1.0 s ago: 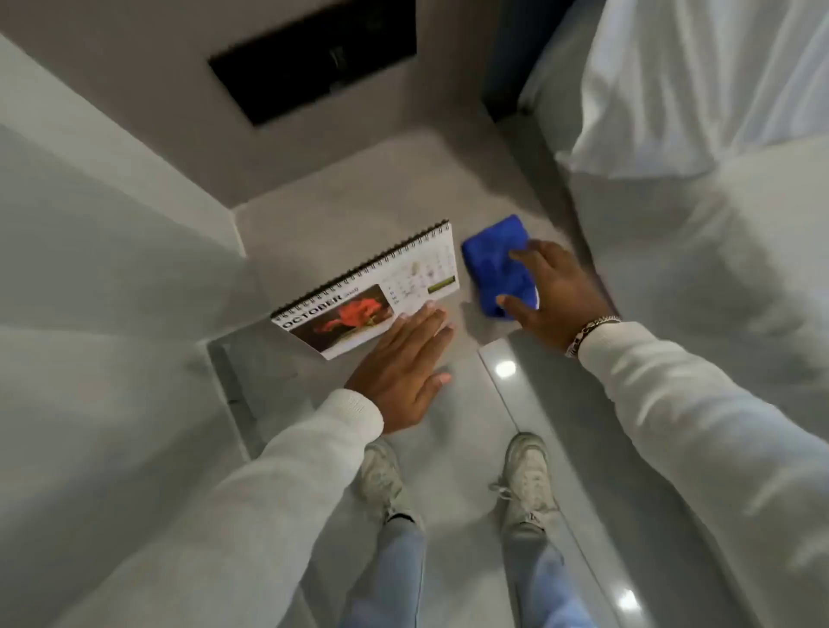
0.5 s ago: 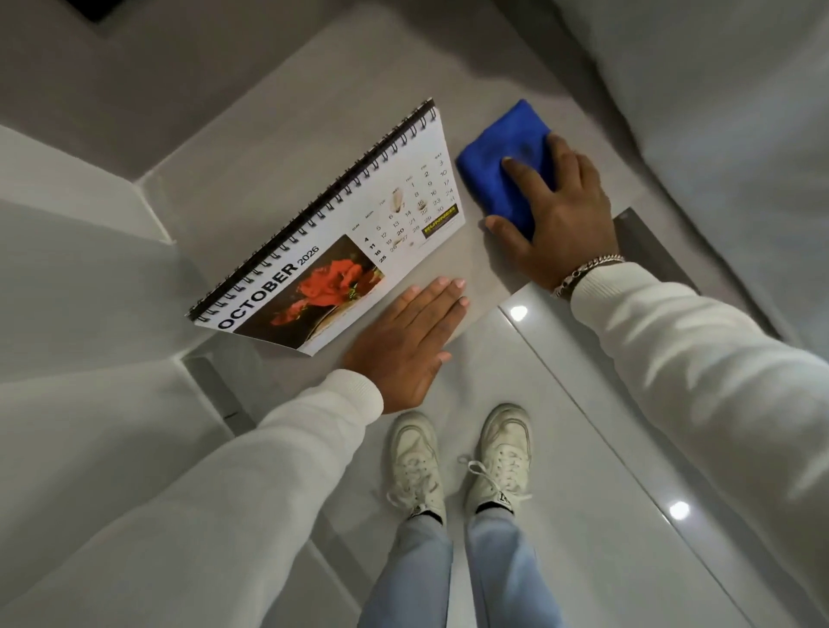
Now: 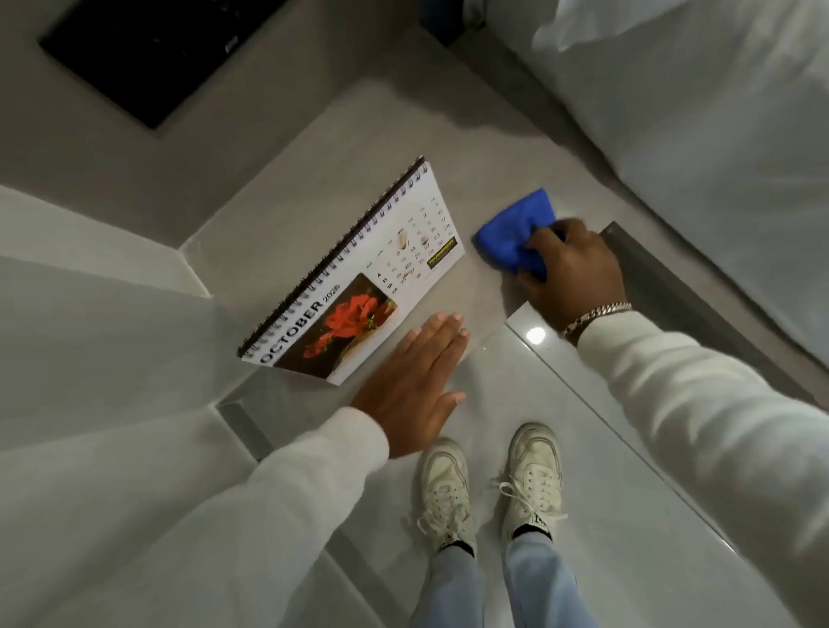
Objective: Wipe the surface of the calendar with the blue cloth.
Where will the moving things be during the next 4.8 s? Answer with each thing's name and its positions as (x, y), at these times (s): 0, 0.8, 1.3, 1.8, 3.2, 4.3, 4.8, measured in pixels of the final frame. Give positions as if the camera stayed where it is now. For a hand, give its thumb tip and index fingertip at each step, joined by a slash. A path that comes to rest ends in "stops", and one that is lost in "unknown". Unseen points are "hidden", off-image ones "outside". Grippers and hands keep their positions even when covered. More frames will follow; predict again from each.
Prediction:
blue cloth: (521, 233) (451, 324) (411, 302) (411, 294) (418, 278) (416, 293) (512, 176)
spiral-bound desk calendar: (363, 278) (385, 278) (382, 270) (382, 267) stops
left hand: (460, 392)/(461, 331) (380, 313)/(383, 206) (384, 310)/(386, 207) (385, 314)/(385, 209) (386, 314)/(387, 212) (384, 319)/(382, 213) (384, 308)/(378, 207)
right hand: (521, 270)/(535, 240) (446, 326)/(470, 282) (400, 313)/(427, 268) (395, 302)/(427, 262) (399, 303)/(425, 260) (412, 297)/(432, 275) (517, 214)/(502, 180)

